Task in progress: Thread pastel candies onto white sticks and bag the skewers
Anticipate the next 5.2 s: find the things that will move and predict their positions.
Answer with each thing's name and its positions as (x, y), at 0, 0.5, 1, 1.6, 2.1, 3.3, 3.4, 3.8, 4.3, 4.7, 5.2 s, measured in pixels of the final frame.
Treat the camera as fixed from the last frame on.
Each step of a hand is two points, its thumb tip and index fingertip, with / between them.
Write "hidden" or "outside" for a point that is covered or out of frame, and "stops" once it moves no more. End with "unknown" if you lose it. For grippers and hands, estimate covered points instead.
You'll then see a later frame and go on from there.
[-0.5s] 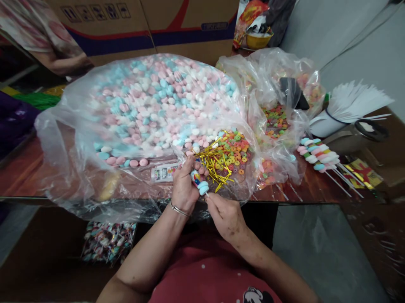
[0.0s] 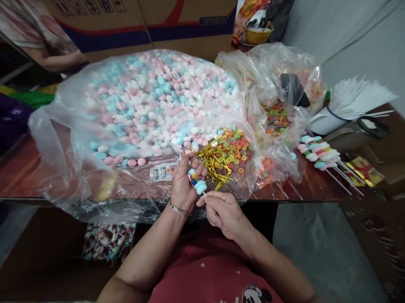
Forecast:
pastel candy skewer: (199, 183) (199, 182) (203, 179) (198, 182) (200, 180) (198, 181) (198, 181) (198, 177) (198, 175) (198, 176) (195, 178)
clear printed candy wrapper: (192, 174) (192, 173) (194, 165) (188, 172) (187, 165) (189, 173) (187, 171) (190, 168) (191, 167) (188, 164) (188, 173)
left hand: (186, 150)/(193, 156) (183, 150)/(193, 158) (191, 162)/(200, 164) (184, 149)/(189, 156) (194, 155)/(197, 166) (187, 153)/(191, 160) (191, 155)/(194, 164) (179, 152)/(188, 154) (186, 154)/(193, 156) (193, 156)/(200, 161) (182, 152)/(193, 163)
right hand: (205, 197)/(199, 205) (204, 194)/(201, 202) (210, 192)/(207, 198) (209, 195)/(204, 203) (209, 194)/(204, 199) (210, 191)/(206, 193) (209, 190)/(205, 190) (207, 190)/(204, 199) (209, 194)/(204, 201) (208, 193)/(205, 203) (210, 193)/(208, 200)

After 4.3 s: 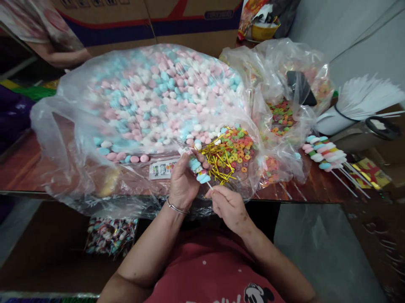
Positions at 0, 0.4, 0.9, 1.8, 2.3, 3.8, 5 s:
pastel candy skewer: (201, 173) (201, 174) (198, 176) (203, 188) (201, 206) (194, 164) (198, 218)
clear printed candy wrapper: (194, 165) (192, 162) (191, 171) (202, 185) (201, 203) (193, 162) (197, 219)
left hand: (190, 151)/(197, 154) (197, 154)/(204, 160) (186, 150)/(196, 161) (207, 171)/(210, 177) (208, 188)/(208, 190) (212, 173)/(218, 183) (220, 204)/(218, 217)
right hand: (212, 192)/(207, 199) (211, 192)/(208, 201) (212, 192)/(211, 199) (210, 195)/(206, 195) (211, 226)/(208, 229) (223, 186)/(221, 186) (218, 207)/(217, 203)

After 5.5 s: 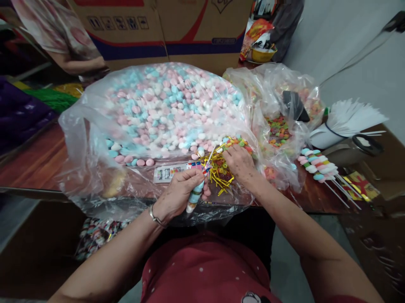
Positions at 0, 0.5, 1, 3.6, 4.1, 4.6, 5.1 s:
pastel candy skewer: (197, 191) (197, 187) (199, 184) (187, 179) hidden hidden hidden
clear printed candy wrapper: (196, 193) (197, 188) (198, 186) (187, 177) hidden hidden hidden
gold twist tie: hidden hidden (220, 149) (192, 214) hidden hidden hidden
clear printed candy wrapper: hidden hidden hidden (181, 174) (179, 172) (176, 172) (194, 161)
left hand: (210, 176)/(206, 184) (208, 171)/(205, 176) (209, 170)/(206, 175) (199, 189)/(205, 196) unknown
right hand: (226, 156)/(224, 158) (229, 159)/(226, 160) (231, 154)/(226, 155) (198, 200)/(193, 205) (203, 169)/(203, 173) (192, 164)/(193, 168) (202, 163)/(199, 153)

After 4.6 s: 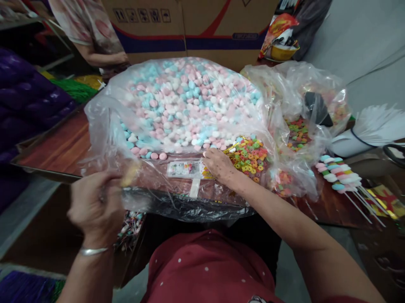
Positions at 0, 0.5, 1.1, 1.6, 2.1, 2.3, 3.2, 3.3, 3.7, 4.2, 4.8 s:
clear printed candy wrapper: (188, 168) (209, 160) (228, 185) (252, 197) (236, 192) (225, 185) (218, 184) (218, 184) (219, 186) (221, 184) (221, 194)
pastel candy skewer: hidden hidden hidden hidden (348, 180) (343, 168) (256, 184) (256, 185) (255, 188) (252, 189) (243, 195)
left hand: (134, 177)/(139, 171) (209, 167)/(204, 170) (225, 187)/(222, 189) (240, 194)/(235, 198) (225, 190)/(222, 193) (221, 185)/(218, 189) (214, 184)/(210, 187) (214, 184)/(209, 187) (216, 186)/(210, 189) (218, 185)/(211, 189) (223, 191)/(219, 193)
right hand: (204, 162)/(205, 166) (216, 162)/(215, 152) (238, 184)/(235, 190) (277, 195)/(268, 196) (360, 195)/(354, 198) (365, 190)/(352, 190) (295, 192)/(284, 186) (295, 192)/(284, 187) (294, 194)/(283, 189) (294, 196)/(283, 192) (278, 195)/(271, 195)

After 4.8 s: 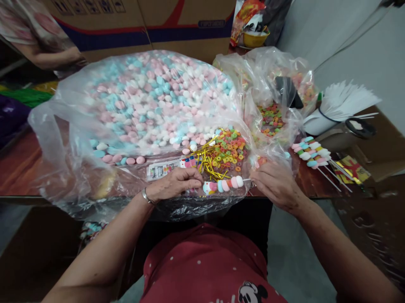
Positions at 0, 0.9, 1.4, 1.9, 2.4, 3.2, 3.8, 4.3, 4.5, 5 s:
clear printed candy wrapper: (199, 188) (197, 205) (202, 198) (200, 195) (202, 189) (190, 166) (188, 167) (192, 157) (194, 153) (197, 167)
pastel candy skewer: (223, 185) (214, 194) (214, 194) (212, 193) (213, 187) (203, 174) (200, 176) (200, 169) (200, 162) (200, 169)
left hand: (202, 184)/(200, 187) (224, 206)/(218, 199) (211, 213)/(215, 196) (208, 213)/(210, 198) (215, 195)/(222, 183) (187, 144)/(191, 149) (183, 144)/(190, 150) (202, 148)/(203, 152) (217, 168)/(218, 166) (206, 155)/(204, 153)
right hand: (254, 179)/(249, 180) (238, 185)/(238, 190) (243, 184)/(242, 189) (241, 186)/(239, 190) (235, 188)/(234, 195) (229, 191)/(225, 194) (227, 190)/(223, 195) (217, 192)/(213, 195) (218, 186)/(214, 192) (214, 189)/(212, 195)

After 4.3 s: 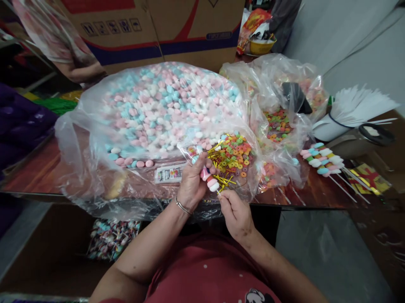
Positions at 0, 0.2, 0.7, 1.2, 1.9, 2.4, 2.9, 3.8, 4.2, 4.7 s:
clear printed candy wrapper: (197, 162) (200, 158) (203, 172) (199, 167) (205, 166) hidden hidden (194, 197) (212, 199) (212, 198)
pastel candy skewer: (206, 173) (206, 167) (205, 174) (200, 169) (206, 169) hidden hidden (194, 194) (214, 195) (214, 195)
gold twist tie: hidden hidden hidden hidden hidden hidden hidden (225, 155) (220, 177) (219, 182)
left hand: (207, 153)/(208, 157) (221, 173)/(223, 171) (212, 160)/(209, 159) (213, 165)/(214, 168) (223, 186)/(224, 196) (217, 201)/(221, 194) (217, 212)/(211, 217) (205, 177)/(200, 183) (223, 181)/(221, 186) (221, 183)/(216, 185)
right hand: (222, 197)/(218, 200) (223, 191)/(219, 197) (218, 194)/(217, 200) (220, 196)/(214, 200) (217, 188)/(218, 181) (215, 198)/(215, 202) (220, 212)/(225, 223) (229, 159)/(226, 163) (223, 175)/(223, 176) (224, 183)/(223, 191)

